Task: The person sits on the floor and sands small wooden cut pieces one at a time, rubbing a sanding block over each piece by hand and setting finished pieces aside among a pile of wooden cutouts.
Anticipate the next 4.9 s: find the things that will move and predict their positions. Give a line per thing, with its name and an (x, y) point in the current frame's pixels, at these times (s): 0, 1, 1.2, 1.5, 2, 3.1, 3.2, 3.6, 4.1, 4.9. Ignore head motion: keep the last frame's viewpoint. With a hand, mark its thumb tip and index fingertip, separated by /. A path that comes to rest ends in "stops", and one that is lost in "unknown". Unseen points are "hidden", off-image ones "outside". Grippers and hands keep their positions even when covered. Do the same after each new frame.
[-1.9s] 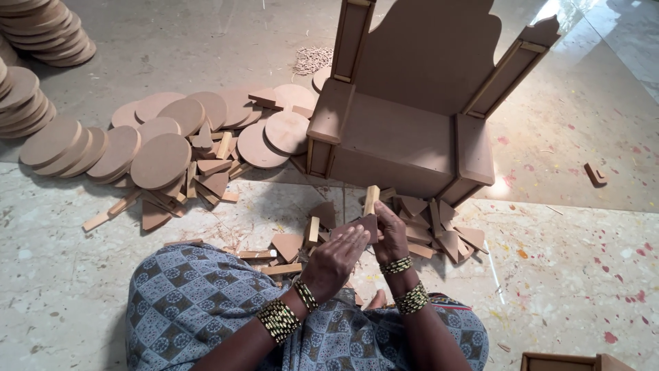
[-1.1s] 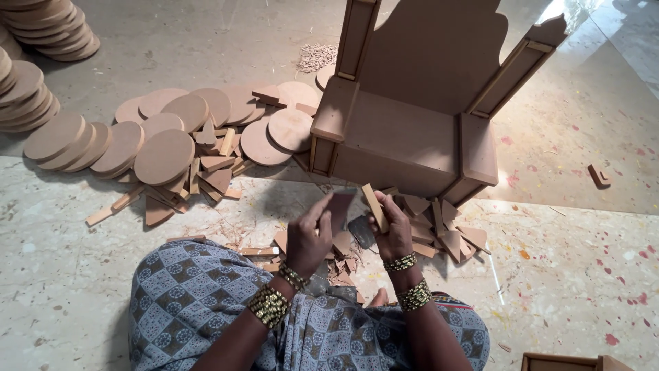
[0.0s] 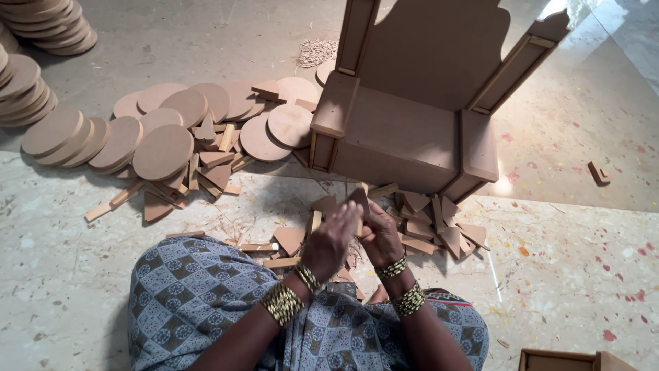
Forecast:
dark reddish-brown sandpaper pad: (355, 201) (363, 213) (355, 205) (358, 216) (329, 196) (345, 211) (356, 217) (340, 191) (349, 196) (335, 221)
narrow wooden stick: (361, 209) (365, 202) (361, 211) (364, 204) (351, 216) (356, 210) (363, 206) (348, 217) (357, 207) (372, 202)
left hand: (344, 226)/(356, 205) (350, 239)/(363, 214) (340, 235)/(355, 208) (346, 235)/(359, 218) (314, 201)/(317, 182) (350, 220)/(352, 201) (350, 231)/(357, 215) (329, 198)/(334, 184) (336, 214)/(344, 192) (324, 208)/(326, 205)
right hand: (369, 210)/(361, 202) (376, 204)/(370, 195) (369, 206)/(360, 197) (373, 203)/(366, 190) (357, 209)/(351, 198) (366, 208)/(366, 194) (371, 205)/(368, 192) (356, 215)/(352, 196) (358, 210)/(358, 197) (385, 200)/(376, 194)

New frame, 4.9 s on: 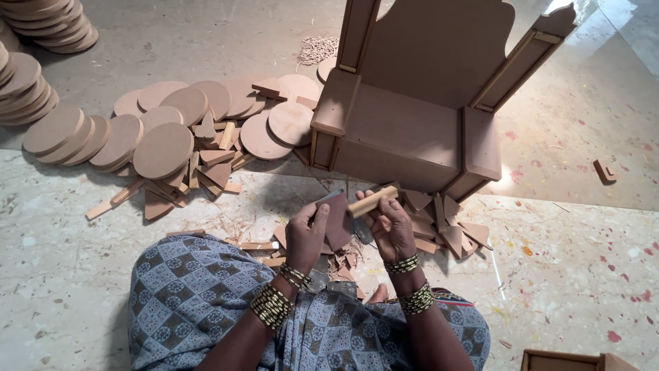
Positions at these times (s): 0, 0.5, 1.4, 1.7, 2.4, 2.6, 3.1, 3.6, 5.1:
dark reddish-brown sandpaper pad: (336, 220) (342, 221) (321, 221) (327, 237) (338, 227) (330, 230) (318, 209) (328, 205) (338, 195)
narrow wooden stick: (373, 201) (367, 202) (430, 207) stops
rectangular wooden block: hidden hidden hidden hidden (316, 219) (312, 224) (362, 201) (339, 198) (366, 197)
left hand: (325, 206)/(327, 203) (331, 206)/(333, 211) (310, 208)/(313, 212) (315, 222)/(320, 223) (316, 219)/(309, 215) (313, 213)/(322, 216) (308, 207)/(302, 196) (330, 211)/(326, 202) (330, 200)/(330, 185)
right hand: (386, 198)/(377, 193) (371, 204)/(380, 188) (348, 210)/(345, 199) (328, 229)/(334, 216) (344, 219)/(341, 218) (337, 219)/(332, 215) (366, 202)/(367, 192) (342, 214)/(349, 187) (387, 198)/(369, 178)

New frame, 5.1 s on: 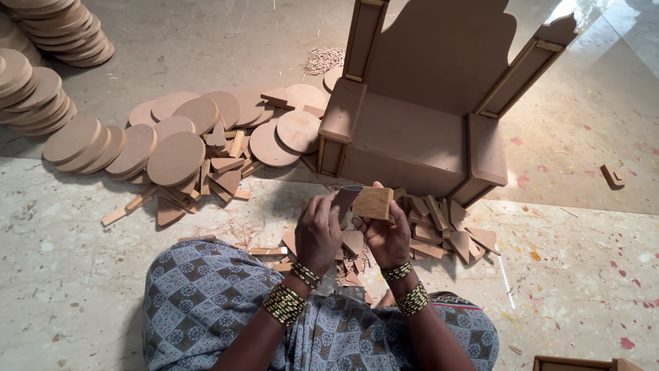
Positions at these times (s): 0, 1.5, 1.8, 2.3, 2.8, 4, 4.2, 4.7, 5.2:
dark reddish-brown sandpaper pad: (345, 201) (335, 189) (333, 219) (330, 225) (324, 222) (345, 208) (362, 217) (369, 218) (344, 194)
rectangular wooden block: (373, 203) (364, 209) (372, 209) (365, 213) (376, 208) (363, 214) (377, 205) (382, 205) (373, 203)
left hand: (337, 206)/(337, 191) (333, 199)/(329, 184) (338, 204)/(328, 198) (337, 213)/(330, 207) (327, 205)/(329, 200) (333, 217)/(345, 188) (350, 234)/(360, 209) (355, 238)/(366, 215) (333, 209)/(336, 187)
right hand: (394, 204)/(375, 184) (389, 209)/(368, 191) (396, 203)/(370, 188) (384, 207)/(362, 195) (407, 196)/(368, 195) (373, 210)/(368, 193) (387, 204)/(384, 189) (393, 204)/(390, 189) (382, 210)/(374, 190)

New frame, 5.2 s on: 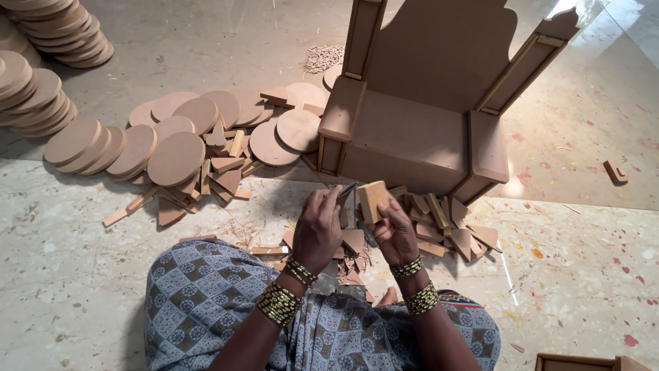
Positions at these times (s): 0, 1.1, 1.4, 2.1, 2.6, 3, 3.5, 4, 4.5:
dark reddish-brown sandpaper pad: (345, 193) (359, 198) (359, 198) (348, 198) (352, 212) (362, 214) (364, 212) (339, 190) (355, 210)
rectangular wooden block: (374, 201) (373, 204) (374, 207) (378, 199) (371, 210) (375, 207) (377, 205) (365, 211) (371, 211)
left hand: (334, 208)/(337, 186) (354, 215)/(359, 193) (352, 222)/(358, 196) (330, 215)/(339, 192) (349, 230)/(355, 205) (353, 233)/(360, 208) (352, 228)/(360, 208) (319, 203)/(333, 184) (341, 227)/(351, 201)

